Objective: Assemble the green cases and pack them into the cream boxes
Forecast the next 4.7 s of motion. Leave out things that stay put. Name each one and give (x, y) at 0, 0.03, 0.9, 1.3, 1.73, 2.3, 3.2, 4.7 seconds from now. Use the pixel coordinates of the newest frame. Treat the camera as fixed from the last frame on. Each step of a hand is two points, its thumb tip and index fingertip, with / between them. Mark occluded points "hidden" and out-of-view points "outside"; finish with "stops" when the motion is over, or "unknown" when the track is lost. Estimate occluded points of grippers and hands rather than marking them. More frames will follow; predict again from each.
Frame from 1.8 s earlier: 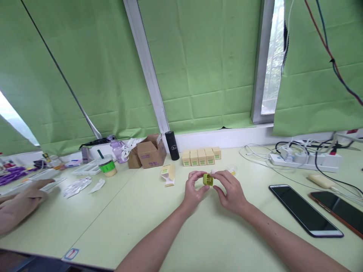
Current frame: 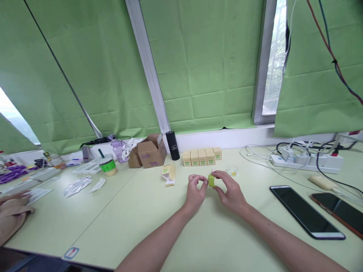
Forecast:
left hand: (207, 180)/(207, 183) (207, 181)/(207, 184) (206, 180)/(206, 184) (204, 180)/(204, 183) (203, 181)/(202, 174) (208, 187)/(208, 175) stops

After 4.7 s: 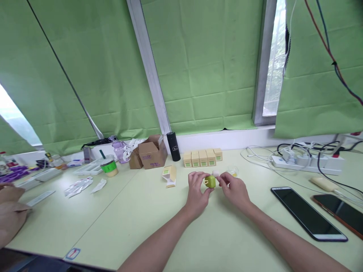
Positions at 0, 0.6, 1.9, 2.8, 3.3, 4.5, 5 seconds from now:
green case with ring: (210, 181) (204, 177) (205, 177) (208, 180) (210, 181) (212, 179) (208, 178)
small white insert: (216, 175) hidden (221, 177) (215, 179) (216, 179) (217, 180) (212, 181)
left hand: (210, 188)/(211, 177) (206, 184)/(202, 173) (207, 182)/(202, 172) (209, 186)/(207, 175) (212, 189)/(209, 177) (212, 186)/(212, 173) (210, 181)/(207, 170)
right hand: (218, 178)/(219, 183) (218, 175)/(214, 174) (217, 179)/(219, 175) (216, 178)/(213, 176) (215, 179)/(213, 179) (215, 179)/(215, 179) (213, 185)/(213, 176)

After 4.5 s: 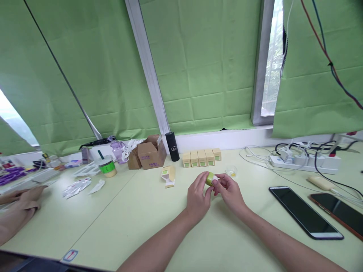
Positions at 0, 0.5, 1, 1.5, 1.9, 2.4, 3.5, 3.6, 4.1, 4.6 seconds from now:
left hand: (210, 186)/(210, 173) (209, 181)/(205, 170) (210, 182)/(210, 175) (213, 182)/(210, 174) (215, 185)/(211, 174) (214, 183)/(212, 175) (213, 185)/(208, 172) (213, 185)/(207, 172) (205, 186)/(208, 173) (203, 186)/(212, 179)
right hand: (213, 179)/(213, 179) (212, 185)/(212, 176) (214, 187)/(207, 179) (215, 186)/(207, 180) (216, 187)/(208, 179) (216, 187)/(207, 178) (216, 186)/(211, 175) (215, 185)/(212, 176) (216, 176)/(218, 174) (214, 177)/(214, 178)

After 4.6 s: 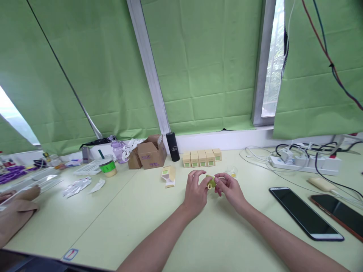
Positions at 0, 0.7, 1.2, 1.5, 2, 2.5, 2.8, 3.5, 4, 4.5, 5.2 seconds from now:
green case with ring: (212, 183) (206, 177) (205, 174) (201, 173) (203, 173) (207, 175) (207, 176) (208, 179) (211, 178) stops
clear plastic holder with yellow sticker: (233, 173) (232, 173) (229, 171) (223, 172) (212, 182) (212, 183) (212, 183) (211, 184) (212, 182) (212, 181) (216, 178)
left hand: (203, 186)/(212, 179) (206, 182)/(205, 173) (206, 178)/(203, 172) (201, 174)/(201, 171) (201, 174)/(203, 173) (204, 176)/(206, 175) (206, 177)/(207, 175) (208, 179)/(208, 175) (211, 183)/(207, 175) (211, 182)/(207, 174) (207, 180)/(205, 174)
right hand: (215, 178)/(215, 179) (237, 176)/(237, 163) (230, 170)/(231, 166) (226, 168)/(223, 166) (214, 181)/(213, 172) (213, 181)/(214, 172) (213, 181)/(214, 173) (211, 184)/(212, 173) (214, 180)/(215, 171) (215, 179)/(214, 173) (220, 175)/(219, 170)

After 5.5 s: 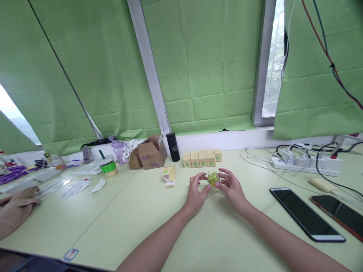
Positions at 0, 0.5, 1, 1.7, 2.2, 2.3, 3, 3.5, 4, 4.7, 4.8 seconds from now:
green case with ring: (212, 178) (212, 185) (211, 187) stops
clear plastic holder with yellow sticker: (213, 181) (212, 189) (211, 191) (212, 193) stops
cream box with green label: (169, 176) (169, 176) (173, 170) (178, 163) (215, 170) (218, 170) (217, 173) (213, 180) (209, 185) (197, 169) (199, 170)
left hand: (210, 186)/(206, 175) (208, 192)/(209, 180) (179, 172)/(176, 162) (179, 170)/(177, 160) (210, 185)/(214, 178) (212, 188)/(215, 178) (207, 184)/(202, 169) (207, 187)/(202, 170) (213, 194)/(205, 178) (200, 177)/(198, 168) (199, 175)/(197, 166)
right hand: (215, 182)/(219, 170) (215, 191)/(214, 175) (217, 194)/(213, 177) (216, 183)/(216, 173) (213, 181)/(213, 176) (214, 179)/(214, 174) (216, 181)/(221, 171) (219, 186)/(218, 173) (223, 183)/(222, 172) (226, 179)/(225, 167) (225, 179)/(224, 168)

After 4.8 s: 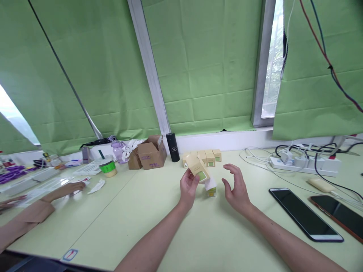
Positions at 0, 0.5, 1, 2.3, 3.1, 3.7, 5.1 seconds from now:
cream box with green label: (199, 170) (206, 175) (210, 173) (210, 175) (212, 176) (211, 175) (208, 175)
left hand: (199, 175)/(197, 166) (202, 175)/(195, 167) (203, 179)/(199, 169) (206, 182)/(206, 174) (211, 187)/(208, 170) (211, 187)/(206, 170) (207, 182)/(204, 173)
right hand: (225, 179)/(224, 168) (221, 184)/(213, 174) (219, 182)/(214, 172) (217, 184)/(213, 172) (218, 179)/(215, 170) (217, 180)/(214, 171) (216, 186)/(212, 174)

